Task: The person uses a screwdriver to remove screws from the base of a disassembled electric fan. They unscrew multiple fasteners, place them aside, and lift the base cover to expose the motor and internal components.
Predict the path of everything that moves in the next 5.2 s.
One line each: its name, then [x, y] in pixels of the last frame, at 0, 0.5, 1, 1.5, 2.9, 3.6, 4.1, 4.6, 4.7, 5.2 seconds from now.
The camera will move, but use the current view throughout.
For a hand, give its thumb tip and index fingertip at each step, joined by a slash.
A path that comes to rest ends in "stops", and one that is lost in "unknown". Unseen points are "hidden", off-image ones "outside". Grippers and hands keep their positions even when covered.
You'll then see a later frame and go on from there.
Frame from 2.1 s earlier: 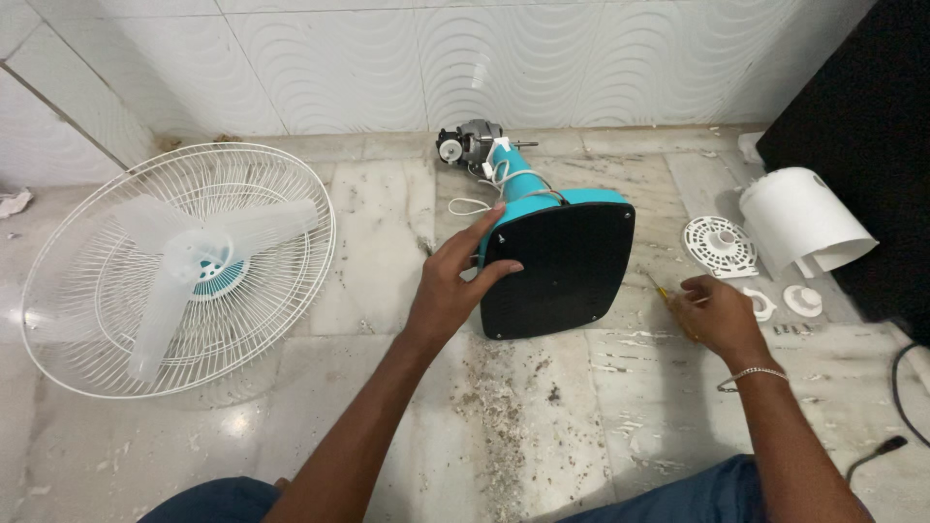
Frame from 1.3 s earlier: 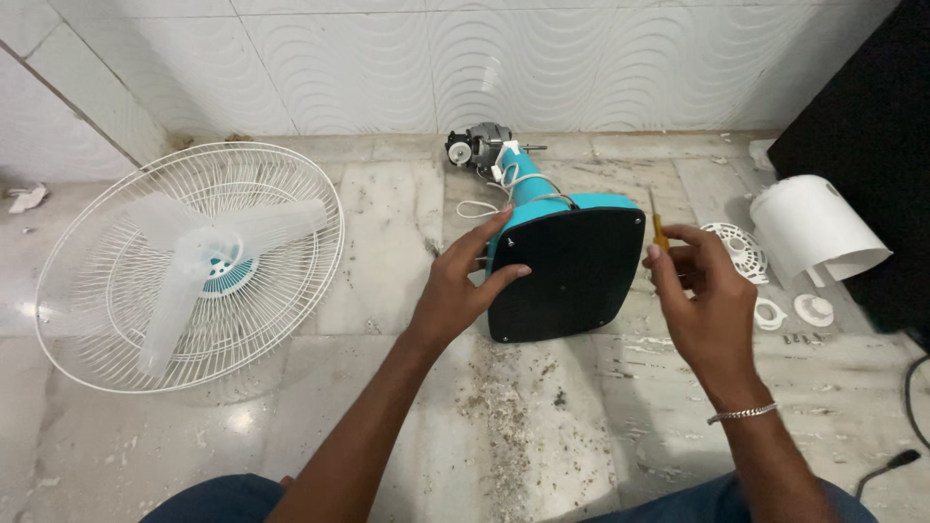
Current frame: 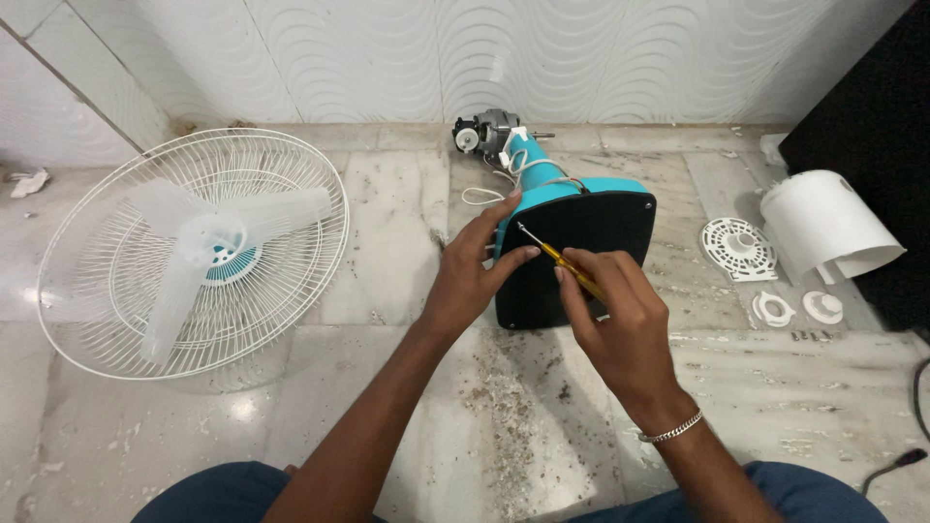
yellow-handled screwdriver: [562, 263] [549, 261] [558, 263] [572, 258] [552, 260] [561, 263] [557, 264] [571, 262] [580, 255] [566, 258]
right hand: [560, 275]/[566, 254] [541, 273]/[552, 258] [575, 255]/[553, 279] [567, 264]/[578, 245] [568, 261]/[553, 279] [558, 272]/[565, 253] [549, 277]/[560, 255] [587, 257]/[566, 271] [598, 252]/[573, 263] [564, 268]/[573, 248]

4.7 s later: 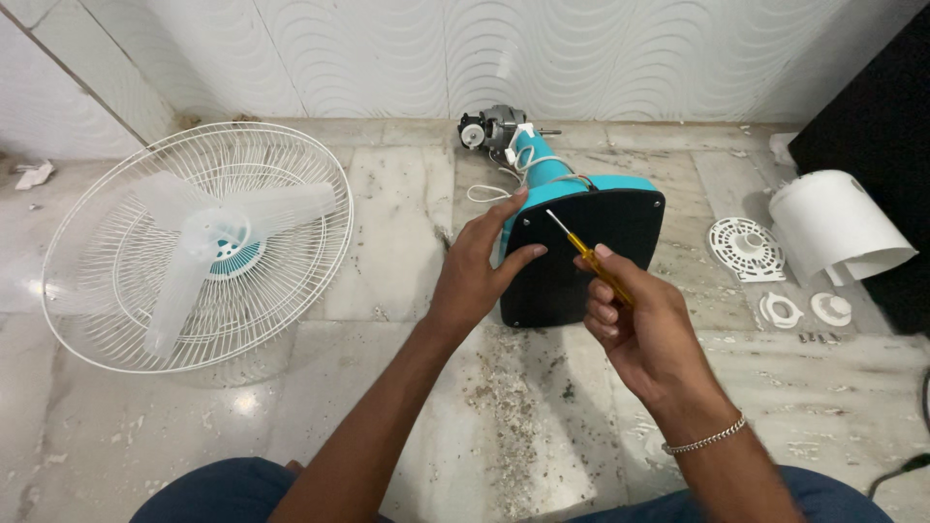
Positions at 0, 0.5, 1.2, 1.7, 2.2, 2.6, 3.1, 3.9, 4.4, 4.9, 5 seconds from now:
yellow-handled screwdriver: [587, 254] [574, 258] [559, 253] [577, 248] [580, 254] [563, 261] [560, 261] [568, 254] [557, 250] [550, 250] [550, 248]
right hand: [606, 252]/[580, 263] [571, 268]/[581, 247] [564, 276]/[563, 252] [588, 254]/[581, 247] [575, 264]/[585, 244] [559, 271]/[567, 250] [550, 265]/[559, 253] [565, 268]/[569, 244] [561, 274]/[560, 249] [556, 274]/[556, 250] [553, 272]/[555, 248]

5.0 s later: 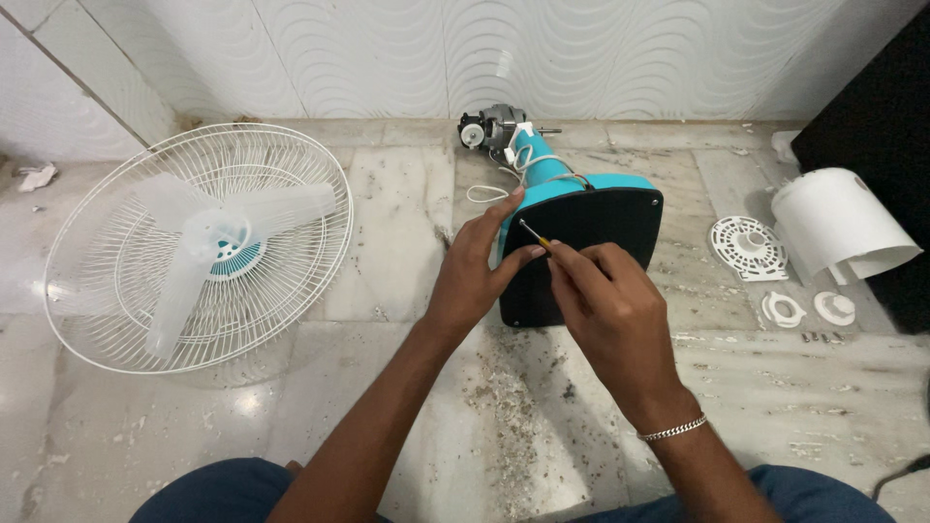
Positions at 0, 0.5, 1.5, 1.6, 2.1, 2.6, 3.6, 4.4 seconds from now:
yellow-handled screwdriver: [549, 247] [577, 251] [558, 252] [552, 248] [561, 258] [574, 251] [546, 250] [584, 245]
right hand: [552, 271]/[555, 247] [581, 249]/[575, 243] [559, 271]/[561, 248] [557, 273]/[558, 248] [558, 263]/[558, 260] [573, 256]/[580, 238] [544, 272]/[549, 248] [582, 250]/[590, 232]

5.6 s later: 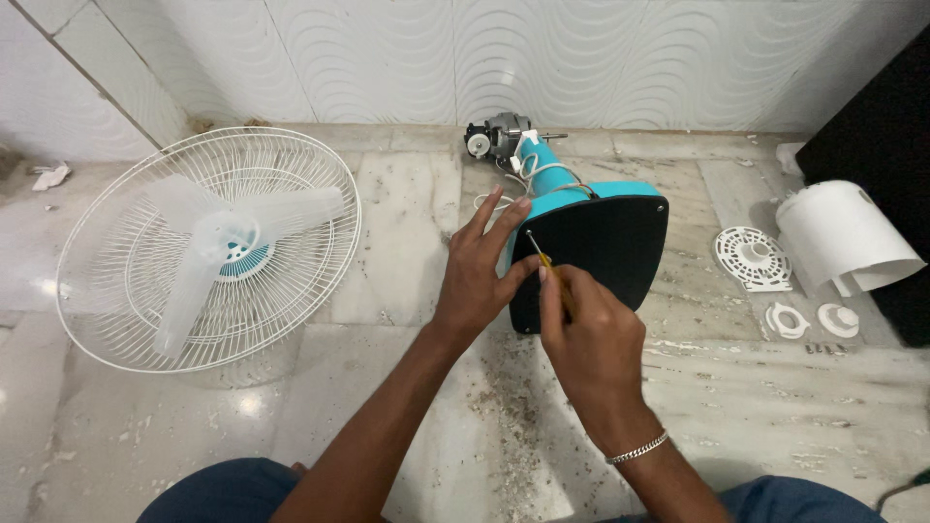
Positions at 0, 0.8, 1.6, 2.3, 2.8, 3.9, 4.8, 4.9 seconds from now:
yellow-handled screwdriver: [551, 270] [586, 257] [561, 268] [558, 264] [552, 272] [565, 268] [550, 259] [546, 261]
right hand: [543, 271]/[554, 266] [583, 268]/[589, 248] [556, 285]/[561, 258] [554, 283]/[560, 256] [542, 275]/[552, 258] [562, 278]/[568, 255] [551, 283]/[555, 258] [546, 281]/[551, 258]

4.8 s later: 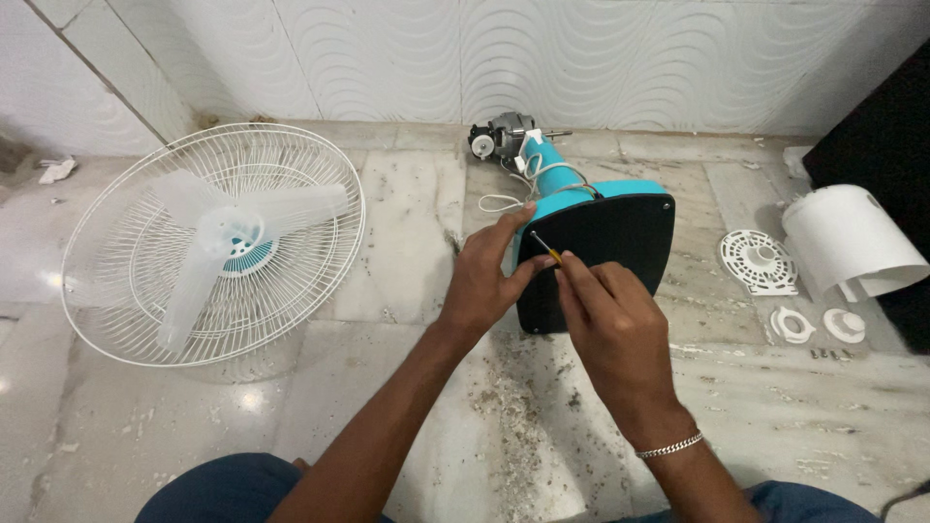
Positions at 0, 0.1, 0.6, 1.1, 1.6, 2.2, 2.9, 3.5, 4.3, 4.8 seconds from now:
yellow-handled screwdriver: [558, 259] [554, 261] [570, 269] [591, 265] [573, 269] [574, 270] [556, 270] [584, 264] [574, 273] [559, 261]
right hand: [559, 283]/[563, 258] [554, 281]/[560, 258] [589, 266]/[574, 277] [592, 269]/[598, 246] [570, 280]/[575, 255] [572, 279]/[576, 257] [553, 277]/[557, 267] [604, 261]/[573, 268] [570, 284]/[576, 263] [556, 280]/[565, 258]

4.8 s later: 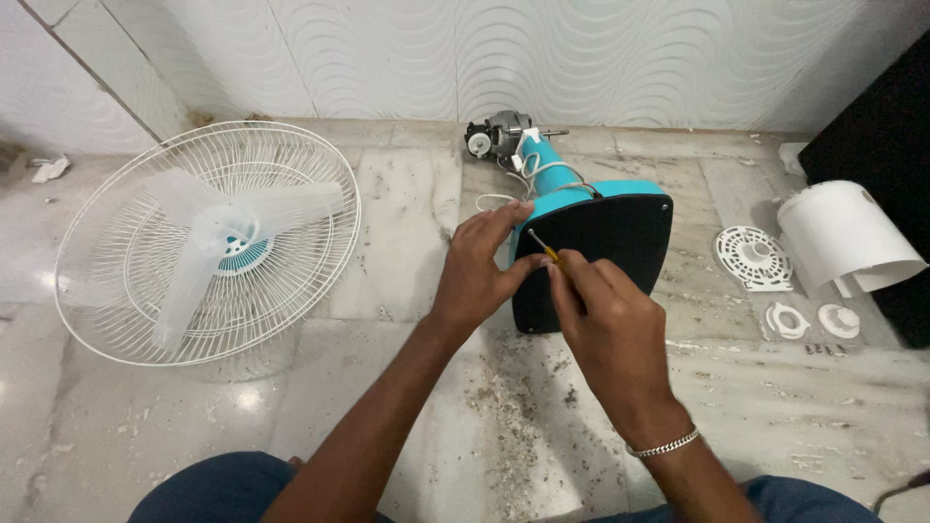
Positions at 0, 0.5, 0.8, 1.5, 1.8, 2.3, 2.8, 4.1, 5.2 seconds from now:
yellow-handled screwdriver: [555, 257] [566, 261] [568, 268] [716, 239] [789, 239] [748, 270] [712, 299] [724, 326] [724, 326]
left hand: [545, 263]/[529, 206] [547, 263]/[529, 209] [550, 263]/[529, 209] [556, 264]/[533, 209] [551, 264]/[523, 193] [546, 265]/[522, 198] [547, 264]/[524, 194] [541, 291]/[506, 218] [522, 313]/[485, 251]
right hand: [552, 277]/[562, 254] [578, 266]/[565, 270] [595, 264]/[567, 271] [739, 238]/[713, 244] [777, 246]/[797, 228] [743, 285]/[759, 270] [710, 313]/[722, 303] [624, 303]/[656, 266] [613, 304]/[660, 256]

